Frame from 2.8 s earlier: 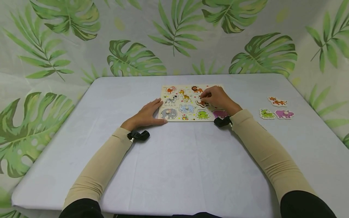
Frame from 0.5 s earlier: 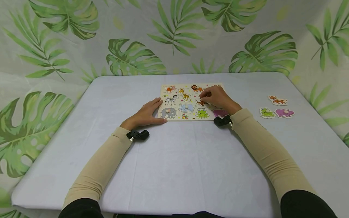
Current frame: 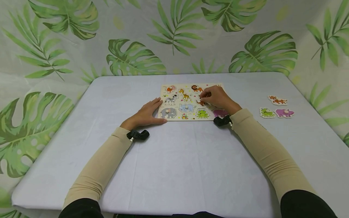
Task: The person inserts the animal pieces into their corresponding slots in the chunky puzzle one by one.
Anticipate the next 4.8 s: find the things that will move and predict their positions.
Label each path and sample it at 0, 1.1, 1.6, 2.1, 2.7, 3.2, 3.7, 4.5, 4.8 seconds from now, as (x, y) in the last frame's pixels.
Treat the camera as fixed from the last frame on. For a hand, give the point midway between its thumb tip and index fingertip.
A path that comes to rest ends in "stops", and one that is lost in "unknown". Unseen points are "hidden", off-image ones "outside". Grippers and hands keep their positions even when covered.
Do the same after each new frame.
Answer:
right hand: (203, 99) (202, 98) (207, 92) (214, 90) (228, 91) (237, 93) (244, 96) (257, 102) (259, 104)

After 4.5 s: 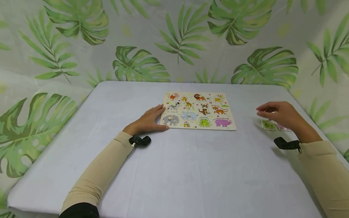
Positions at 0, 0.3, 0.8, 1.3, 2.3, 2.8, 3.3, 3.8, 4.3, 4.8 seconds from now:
green frog puzzle piece: (268, 125) (268, 125) (268, 125) (269, 125) (267, 125) (268, 125) (267, 125) (265, 121) (261, 120) (255, 120)
right hand: (259, 112) (261, 114) (266, 118) (268, 122) (267, 123) (267, 123) (267, 122) (265, 119) (261, 118) (256, 119)

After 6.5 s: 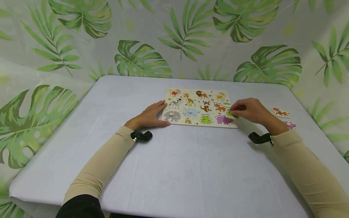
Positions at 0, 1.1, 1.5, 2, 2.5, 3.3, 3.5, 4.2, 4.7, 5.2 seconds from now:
green frog puzzle piece: (232, 114) (211, 112) (208, 112) (208, 113) (207, 115) (207, 118) stops
right hand: (232, 112) (213, 110) (209, 111) (208, 111) (208, 112) (208, 116) stops

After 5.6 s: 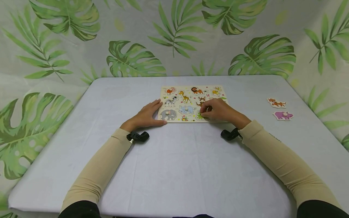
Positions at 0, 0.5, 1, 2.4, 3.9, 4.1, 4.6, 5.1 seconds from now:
right hand: (203, 115) (203, 114) (203, 113) (218, 100) (244, 88) (247, 88) (255, 88) (264, 89)

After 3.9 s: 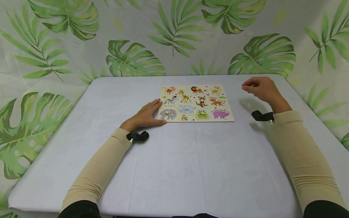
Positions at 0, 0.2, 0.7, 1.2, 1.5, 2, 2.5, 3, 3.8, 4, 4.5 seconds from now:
right hand: (244, 87) (247, 87) (255, 87) (264, 88) (269, 89) (276, 92) (277, 96) (274, 99) stops

